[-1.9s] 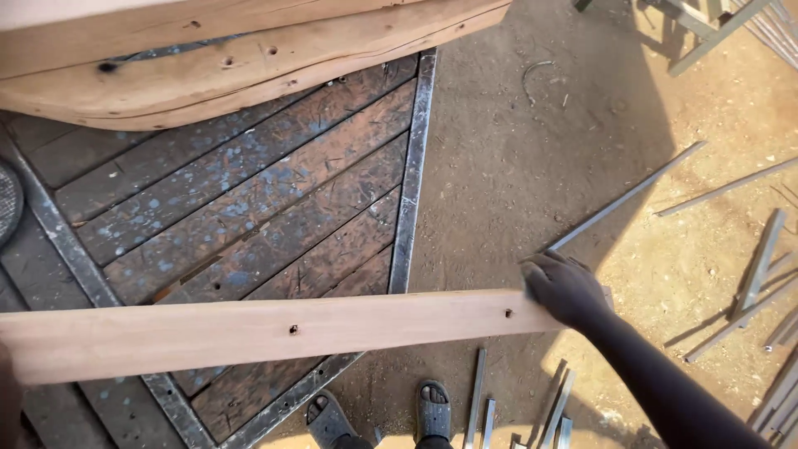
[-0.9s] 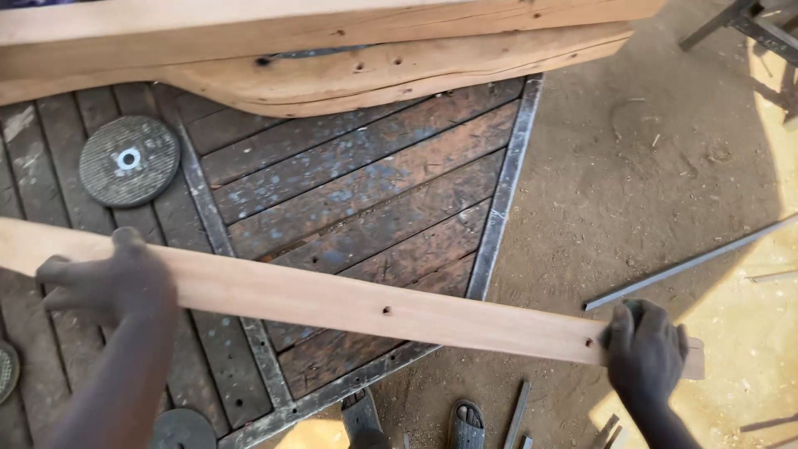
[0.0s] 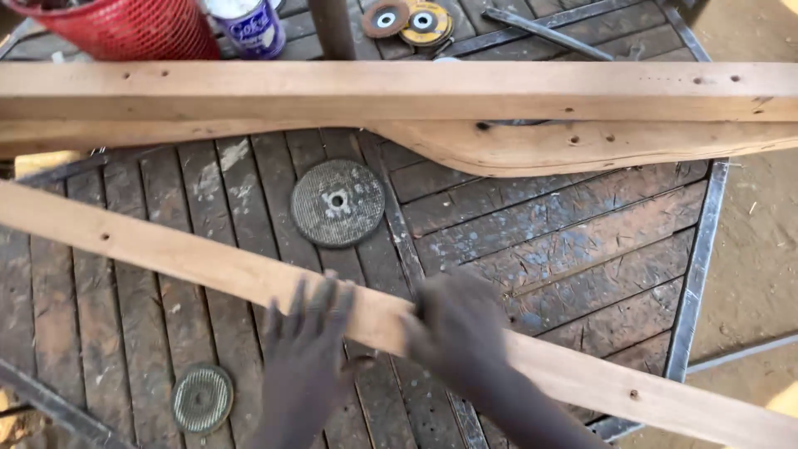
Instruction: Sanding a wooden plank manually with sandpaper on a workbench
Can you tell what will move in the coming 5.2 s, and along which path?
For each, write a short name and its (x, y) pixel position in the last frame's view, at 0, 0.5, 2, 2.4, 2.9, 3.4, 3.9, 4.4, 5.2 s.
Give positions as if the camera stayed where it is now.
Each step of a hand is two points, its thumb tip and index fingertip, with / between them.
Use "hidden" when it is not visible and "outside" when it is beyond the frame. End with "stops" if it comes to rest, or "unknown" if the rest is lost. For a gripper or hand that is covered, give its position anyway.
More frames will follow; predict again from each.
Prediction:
long curved wooden plank: (368, 314) (425, 278) (424, 282) (434, 274) (422, 282) (497, 282) (507, 294) (506, 286) (503, 285)
folded gray sandpaper: (430, 309) (751, 378) (602, 327) (614, 312) (741, 358) (748, 363) (676, 344) (740, 370) (696, 349)
left hand: (377, 358)/(342, 282) (450, 299)/(424, 260) (409, 268)/(393, 263) (410, 266)/(391, 262) (396, 266)/(377, 256) (570, 265)/(553, 265) (571, 266)/(556, 267) (568, 266)/(556, 272) (554, 268)/(538, 275)
right hand: (408, 316)/(428, 308) (774, 353)/(755, 376) (595, 312)/(592, 299) (611, 289)/(615, 278) (733, 342)/(745, 332) (750, 335)/(743, 340) (677, 303)/(676, 308) (749, 346)/(745, 337) (700, 330)/(703, 337)

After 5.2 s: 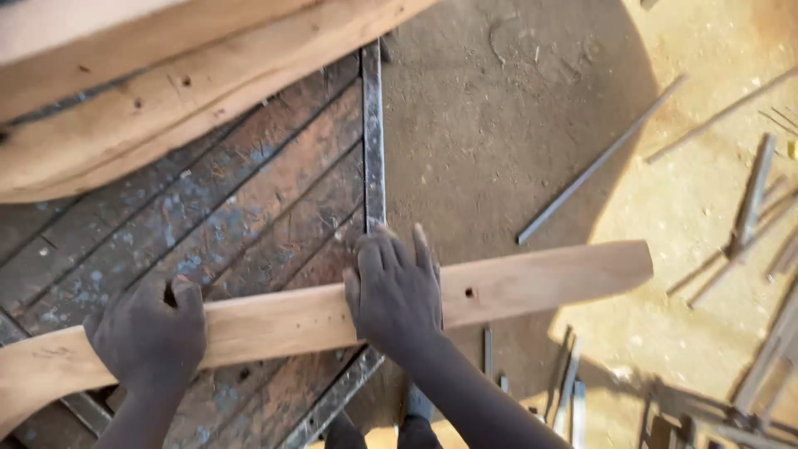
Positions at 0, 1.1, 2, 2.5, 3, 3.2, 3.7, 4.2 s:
long curved wooden plank: (69, 362) (175, 333) (197, 333) (211, 335) (210, 334) (206, 336) (326, 317) (328, 311)
folded gray sandpaper: (364, 293) (586, 225) (480, 290) (423, 329) (445, 305) (436, 307) (667, 300) (614, 269)
left hand: (171, 288)/(174, 298) (315, 273)/(302, 290) (304, 274)/(293, 287) (306, 271)/(297, 288) (306, 271)/(296, 287) (303, 274)/(297, 282) (300, 274)/(294, 280) (298, 273)/(291, 271)
right hand: (358, 273)/(375, 273) (574, 196)/(582, 210) (470, 280)/(489, 279) (410, 316)/(427, 319) (454, 293)/(458, 298) (422, 319)/(433, 322) (703, 274)/(712, 281) (599, 281)/(632, 256)

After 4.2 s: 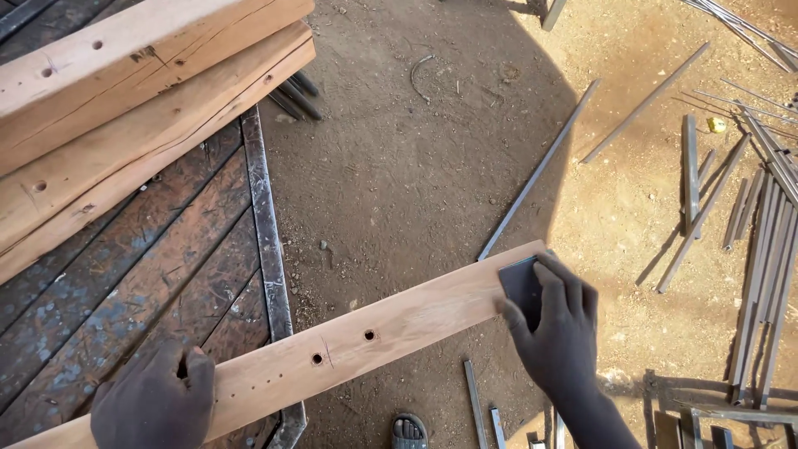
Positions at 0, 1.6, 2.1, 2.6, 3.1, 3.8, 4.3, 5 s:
long curved wooden plank: (237, 390) (236, 393) outside outside outside outside outside outside
folded gray sandpaper: (521, 287) (423, 315) (508, 270) (434, 300) (521, 258) (458, 307) (505, 302) (490, 304)
left hand: (192, 356)/(191, 353) (186, 331)/(186, 343) (190, 356)/(184, 373) (193, 357)/(188, 370) stops
right hand: (510, 303)/(535, 271) (475, 296)/(456, 243) (525, 304)/(497, 259) (441, 349)/(421, 295) (535, 295)/(515, 248) (493, 359)/(448, 312) (489, 378)/(499, 296) (484, 357)/(483, 296)

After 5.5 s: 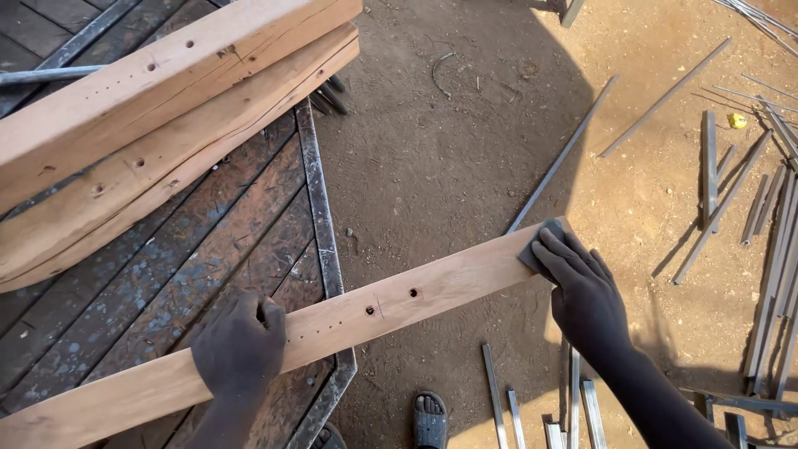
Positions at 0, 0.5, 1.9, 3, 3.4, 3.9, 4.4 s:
long curved wooden plank: (137, 393) (38, 437) (121, 397) (81, 411) (106, 405) (77, 414) (54, 426)
folded gray sandpaper: (540, 248) (530, 254) (457, 300) (446, 293) (440, 314) (447, 288) (369, 313)
left hand: (265, 306)/(264, 313) (266, 301)/(262, 322) (274, 318)/(265, 320) stops
right hand: (564, 293)/(535, 245) (528, 290)/(533, 243) (424, 334)/(437, 283) (421, 333)/(418, 282) (417, 361)/(411, 303) (421, 328)/(418, 278) (357, 366)/(337, 319)

